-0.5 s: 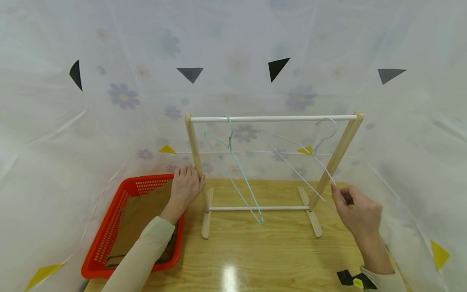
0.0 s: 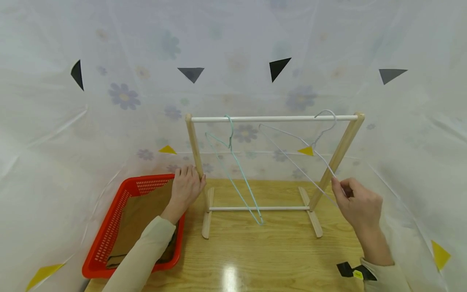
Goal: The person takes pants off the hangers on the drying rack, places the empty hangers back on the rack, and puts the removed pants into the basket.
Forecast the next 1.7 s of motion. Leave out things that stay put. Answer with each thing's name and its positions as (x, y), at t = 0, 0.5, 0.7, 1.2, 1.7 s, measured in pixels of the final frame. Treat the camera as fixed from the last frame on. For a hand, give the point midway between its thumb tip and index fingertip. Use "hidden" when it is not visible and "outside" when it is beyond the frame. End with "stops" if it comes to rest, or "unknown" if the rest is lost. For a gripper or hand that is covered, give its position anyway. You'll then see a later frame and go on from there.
white wire hanger: (304, 149) (300, 147) (298, 147) (295, 150) (292, 153)
right hand: (339, 186) (335, 180) (332, 178) (327, 178) (323, 180)

